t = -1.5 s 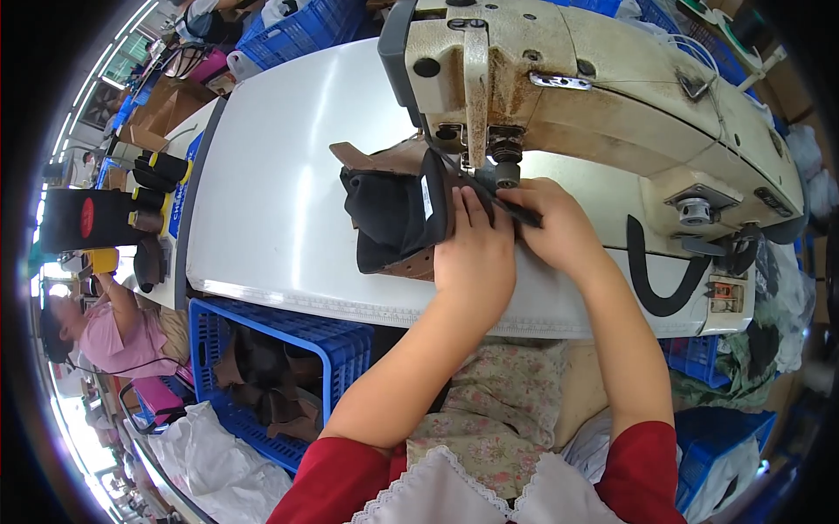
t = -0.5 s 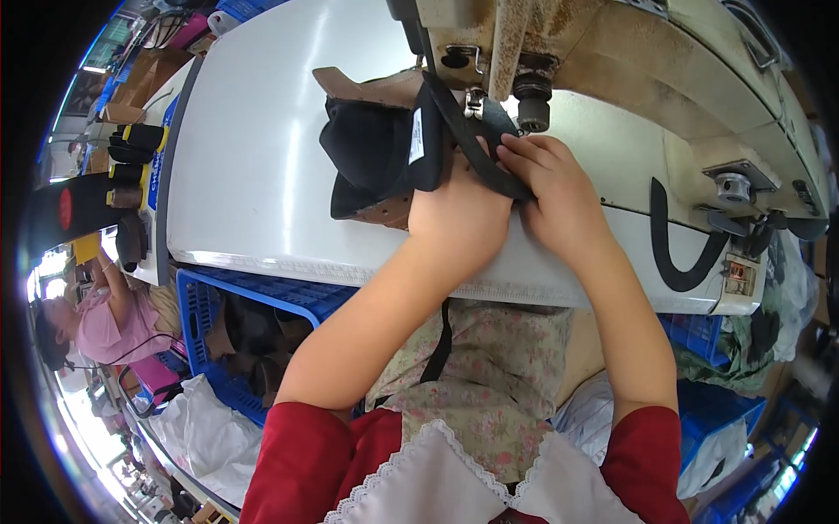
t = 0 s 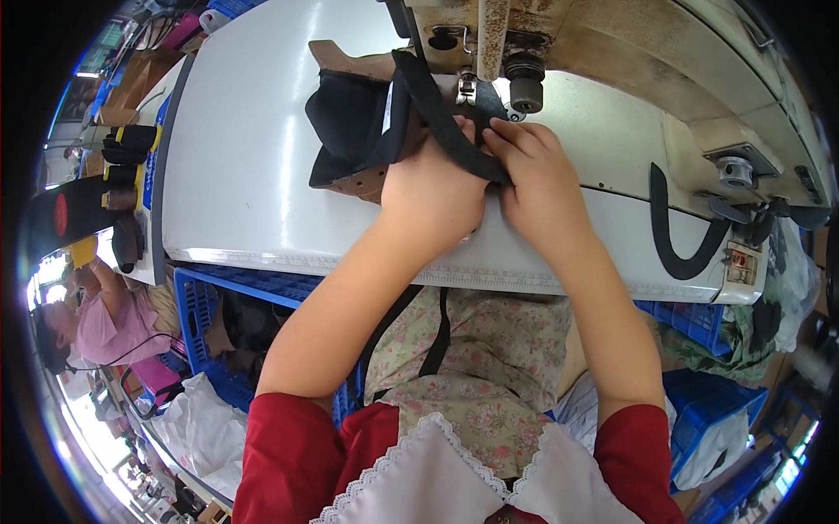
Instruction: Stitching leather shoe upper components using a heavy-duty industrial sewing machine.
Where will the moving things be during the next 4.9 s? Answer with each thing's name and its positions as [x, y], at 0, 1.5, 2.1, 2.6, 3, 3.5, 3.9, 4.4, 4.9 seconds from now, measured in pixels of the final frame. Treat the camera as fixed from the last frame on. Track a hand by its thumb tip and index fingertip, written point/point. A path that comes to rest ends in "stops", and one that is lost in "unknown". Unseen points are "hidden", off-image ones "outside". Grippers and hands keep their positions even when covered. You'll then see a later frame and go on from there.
brown leather shoe upper with black lining: [370, 124] [364, 83] [361, 85] [361, 84] [363, 80] [363, 72] stops
black curved trim strip: [450, 135] [445, 114] [444, 123] [452, 110] stops
left hand: [463, 175]/[475, 135] [443, 156]/[469, 137] [444, 152]/[457, 146] [433, 151]/[454, 146] [438, 149]/[457, 145] [433, 139]/[455, 134] [423, 140]/[450, 133] [422, 133]/[445, 130] [422, 124]/[445, 122]
right hand: [508, 172]/[490, 134] [497, 156]/[480, 122] [497, 156]/[480, 135] [482, 162]/[478, 138] [481, 162]/[477, 139] [482, 152]/[476, 132] [484, 154]/[480, 135] [486, 158]/[482, 139] [480, 152]/[476, 134]

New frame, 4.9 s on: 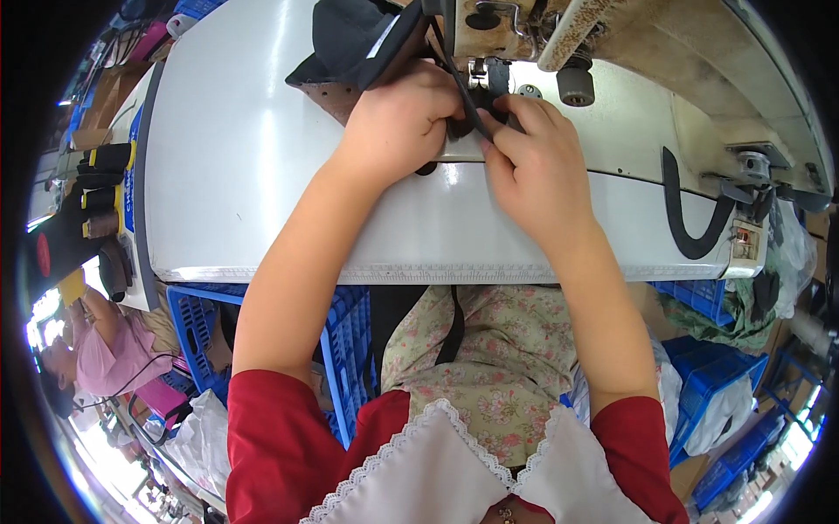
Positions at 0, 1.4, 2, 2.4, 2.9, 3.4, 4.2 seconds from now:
brown leather shoe upper with black lining: [363, 55] [368, 54] [356, 57] [348, 61] stops
black curved trim strip: [465, 100] [473, 121] [463, 129] [464, 130] [462, 135] [462, 135] [471, 127]
left hand: [428, 112]/[453, 109] [409, 139]/[443, 110] [419, 127]/[434, 114] [421, 129]/[438, 110] [421, 132]/[444, 102] [419, 136]/[443, 110] [428, 134]/[456, 111]
right hand: [494, 140]/[488, 122] [471, 166]/[477, 138] [472, 172]/[485, 146] [474, 176]/[484, 149] [475, 179]/[486, 153] [474, 179]/[485, 153] [472, 179]/[474, 155]

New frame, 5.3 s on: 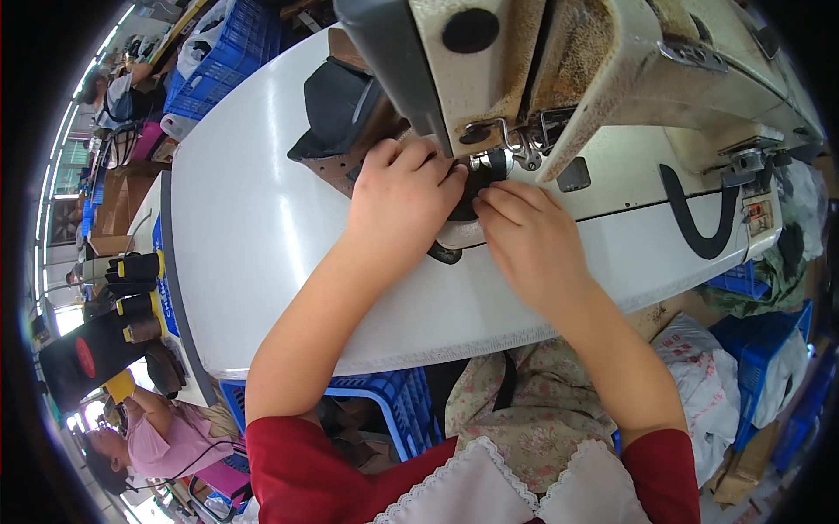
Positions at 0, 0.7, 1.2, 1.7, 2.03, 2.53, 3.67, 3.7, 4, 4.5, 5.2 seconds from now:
brown leather shoe upper with black lining: [357, 128] [350, 133] [346, 140] [342, 149] [342, 151] [338, 164] [336, 144] [334, 148] [342, 171] [343, 179] [353, 194]
black curved trim strip: [472, 190] [469, 195] [476, 192] [479, 191] [482, 191] [487, 184] [448, 196] [445, 200] [451, 213] [454, 219] [466, 218]
left hand: [445, 193]/[453, 176] [437, 204]/[441, 188] [442, 204]/[449, 179] [448, 202]/[450, 180] [451, 201]/[451, 181] [456, 189]/[453, 177] [391, 203]/[408, 172] [389, 207]/[404, 179] [397, 241]/[403, 209] [407, 252]/[411, 220] [425, 258]/[428, 230]
right hand: [495, 230]/[488, 203] [495, 224]/[489, 200] [497, 222]/[490, 200] [501, 217]/[494, 193] [505, 207]/[497, 188] [505, 203]/[504, 179] [485, 208]/[481, 184] [485, 209]/[481, 185] [486, 218]/[488, 193] [484, 229]/[479, 203] [491, 223]/[488, 197]

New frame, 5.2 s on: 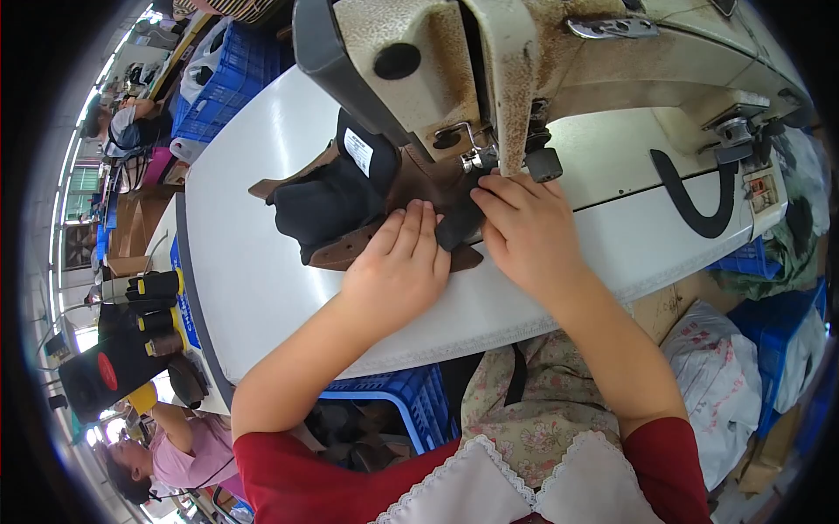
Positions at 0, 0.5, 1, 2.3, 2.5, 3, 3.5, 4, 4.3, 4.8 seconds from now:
brown leather shoe upper with black lining: [354, 203] [350, 206] [350, 190] [360, 214] [359, 217] [371, 231] [378, 234] [379, 235] [372, 237] [376, 223]
black curved trim strip: [463, 217] [463, 220] [462, 217] [462, 222] [465, 219] [479, 215] [484, 207] [483, 205] [480, 197] [486, 195]
left hand: [426, 259]/[427, 232] [436, 262]/[437, 239] [415, 243]/[425, 220] [423, 285]/[432, 254] [428, 287]/[440, 249] [459, 284]/[461, 245] [474, 272]/[469, 238] [472, 267]/[469, 236] [472, 266]/[464, 232] [447, 278]/[459, 226]
right hand: [487, 221]/[481, 196] [489, 225]/[473, 197] [483, 221]/[475, 196] [486, 226]/[474, 196] [489, 225]/[474, 196] [496, 216]/[479, 198] [508, 208]/[487, 192] [508, 210]/[487, 193] [520, 246]/[507, 229] [509, 259]/[498, 231]

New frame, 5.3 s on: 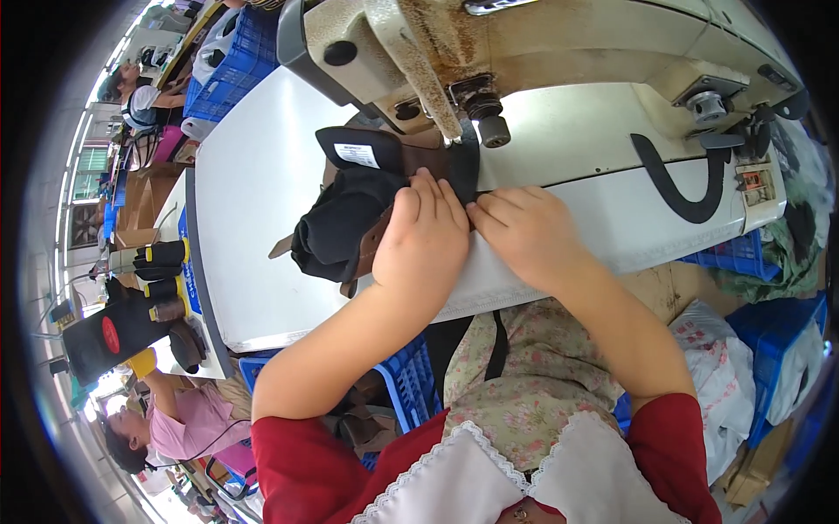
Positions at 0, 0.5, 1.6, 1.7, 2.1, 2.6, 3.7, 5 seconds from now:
brown leather shoe upper with black lining: [364, 203] [372, 203] [372, 185] [374, 185] [372, 185] [371, 183] [374, 173] [368, 159]
right hand: [487, 228]/[479, 213] [472, 190]/[472, 167] [474, 192]/[474, 167] [474, 192]/[475, 167] [472, 193]/[472, 167] [475, 191]/[474, 167] [485, 171]/[484, 144] [487, 154]/[490, 138]

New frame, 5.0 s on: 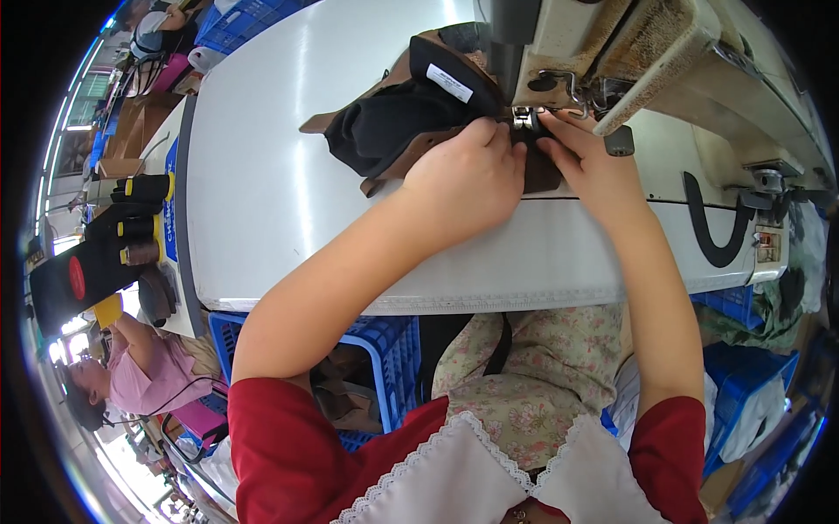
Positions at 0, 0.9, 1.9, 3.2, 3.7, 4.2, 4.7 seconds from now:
brown leather shoe upper with black lining: [417, 118] [417, 112] [413, 94] [414, 71] [425, 91] stops
black curved trim strip: [531, 144] [525, 150] [529, 143] [525, 128] hidden hidden hidden
left hand: [492, 175]/[509, 144] [491, 173]/[503, 158] [483, 160]/[507, 147] [473, 146]/[502, 120] [434, 162]/[427, 150] [419, 121]/[421, 121] [438, 114]/[436, 99]
right hand: [547, 147]/[555, 132] [554, 138]/[549, 119] [550, 135]/[551, 121] [555, 135]/[539, 121] [561, 139]/[545, 123] [543, 130]/[539, 121] [547, 141]/[533, 120]

